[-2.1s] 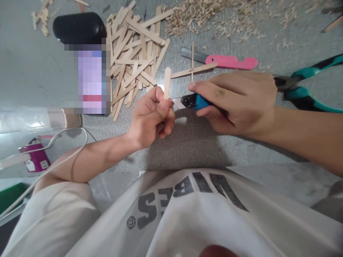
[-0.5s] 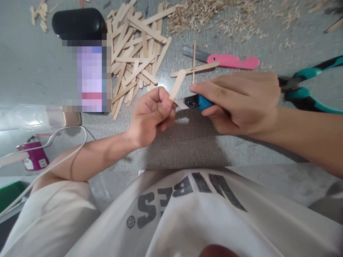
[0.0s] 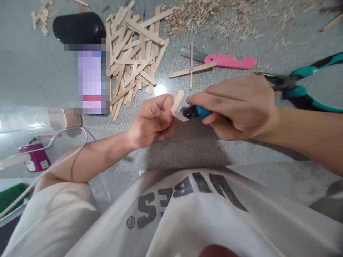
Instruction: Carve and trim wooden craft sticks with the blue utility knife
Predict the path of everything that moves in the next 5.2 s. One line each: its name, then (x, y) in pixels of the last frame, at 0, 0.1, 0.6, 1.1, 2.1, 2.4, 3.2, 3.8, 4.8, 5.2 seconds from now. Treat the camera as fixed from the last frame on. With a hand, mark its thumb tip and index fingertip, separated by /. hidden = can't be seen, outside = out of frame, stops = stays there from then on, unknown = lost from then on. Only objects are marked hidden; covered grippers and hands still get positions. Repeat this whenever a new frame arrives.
blue utility knife: (204, 112) (202, 114) (201, 107) (200, 103) (202, 105) (201, 101) (203, 102) (202, 99) (206, 98) (205, 99)
wooden craft stick: (175, 107) (173, 110) (170, 97) (169, 93) (171, 95) (170, 92) stops
left hand: (176, 115)/(164, 119) (176, 121)/(164, 120) (170, 99)/(163, 111) (168, 90)/(164, 106) (171, 101)/(162, 110) (174, 97)/(162, 108) (169, 96)/(165, 105) (168, 93)/(164, 107) (174, 91)/(169, 108) (173, 94)/(169, 107)
right hand: (200, 121)/(185, 105) (200, 123)/(183, 106) (190, 120)/(180, 93) (190, 117)/(181, 87) (196, 114)/(180, 92) (193, 116)/(182, 91) (197, 111)/(180, 88) (193, 110)/(182, 85) (203, 110)/(184, 87) (201, 111)/(180, 87)

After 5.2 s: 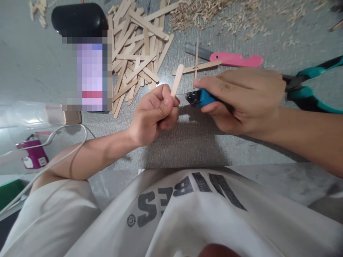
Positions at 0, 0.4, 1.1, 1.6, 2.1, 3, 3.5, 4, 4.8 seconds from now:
wooden craft stick: (174, 89) (175, 89) (175, 90) (175, 90) (177, 96) (175, 89) (176, 91) (175, 97) (172, 89)
left hand: (177, 92)/(171, 106) (176, 92)/(171, 106) (178, 91)/(172, 107) (177, 92)/(172, 108) (177, 98)/(171, 109) (174, 89)/(170, 101) (171, 94)/(169, 103) (174, 101)/(166, 111) (176, 88)/(167, 107)
right hand: (205, 111)/(183, 85) (208, 110)/(186, 84) (206, 112)/(185, 87) (208, 112)/(185, 86) (203, 114)/(184, 89) (205, 112)/(189, 90) (207, 111)/(188, 90) (204, 116)/(186, 91) (203, 111)/(185, 82)

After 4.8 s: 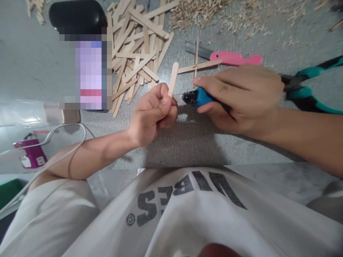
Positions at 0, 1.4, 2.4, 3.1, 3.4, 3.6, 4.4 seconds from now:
right hand: (203, 111)/(185, 81) (201, 111)/(184, 83) (201, 109)/(184, 86) (204, 109)/(187, 88) (194, 110)/(188, 83) (192, 111)/(191, 81) (202, 107)/(193, 84)

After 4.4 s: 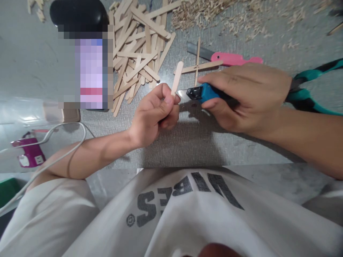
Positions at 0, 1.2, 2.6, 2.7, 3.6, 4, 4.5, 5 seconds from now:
blue utility knife: (210, 93) (212, 100) (243, 32) (250, 17) outside (312, 182) (332, 202) (306, 202)
wooden craft stick: (175, 86) (180, 95) (182, 118) (184, 119) (199, 133) (203, 134) (207, 134) (210, 140)
left hand: (178, 90)/(172, 104) (194, 97)/(167, 109) (179, 107)/(177, 112) (180, 108)/(179, 113) (194, 157)/(196, 131) (191, 158)/(202, 132) (189, 153)/(206, 134) (186, 152)/(206, 136)
right hand: (203, 108)/(194, 84) (210, 112)/(195, 99) (243, 42)/outside (231, 51)/(205, 10) outside/(302, 113) outside/(290, 155) outside (341, 247)/(293, 180)

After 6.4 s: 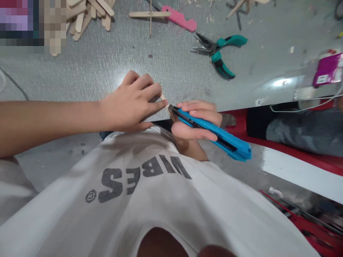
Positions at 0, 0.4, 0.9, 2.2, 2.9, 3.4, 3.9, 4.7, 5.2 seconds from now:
blue utility knife: (211, 131) (211, 131) (210, 132) (204, 136) (205, 137) (207, 141) (210, 134) stops
left hand: (149, 120)/(164, 104) (154, 122)/(165, 105) (148, 120)/(163, 104) (153, 121)/(168, 106) (152, 118)/(166, 107) (153, 119)/(165, 105) (154, 122)/(167, 108) (160, 114)/(159, 102) (149, 86)/(139, 105)
right hand: (214, 140)/(193, 112) (212, 138)/(192, 115) (212, 131)/(189, 112) (203, 140)/(183, 119) (203, 145)/(181, 118) (206, 154)/(187, 124) (210, 136)/(190, 115) (202, 137)/(187, 114) (207, 135)/(187, 113)

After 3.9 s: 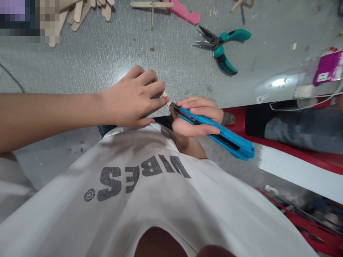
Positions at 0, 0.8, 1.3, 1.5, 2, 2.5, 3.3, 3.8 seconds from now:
blue utility knife: (212, 130) (211, 131) (211, 130) (211, 129) (212, 130) (211, 130) (207, 134) (205, 137)
left hand: (155, 118)/(168, 104) (162, 110)/(160, 99) (150, 81)/(140, 101) (155, 89)/(142, 104) (155, 112)/(164, 105) (156, 111)/(162, 105) (155, 110)/(165, 107) (155, 110)/(165, 108)
right hand: (212, 132)/(192, 111) (204, 134)/(189, 110) (209, 131)/(189, 109) (208, 134)/(188, 112) (211, 135)/(189, 112) (203, 136)/(186, 111) (205, 120)/(188, 117) (204, 120)/(189, 119)

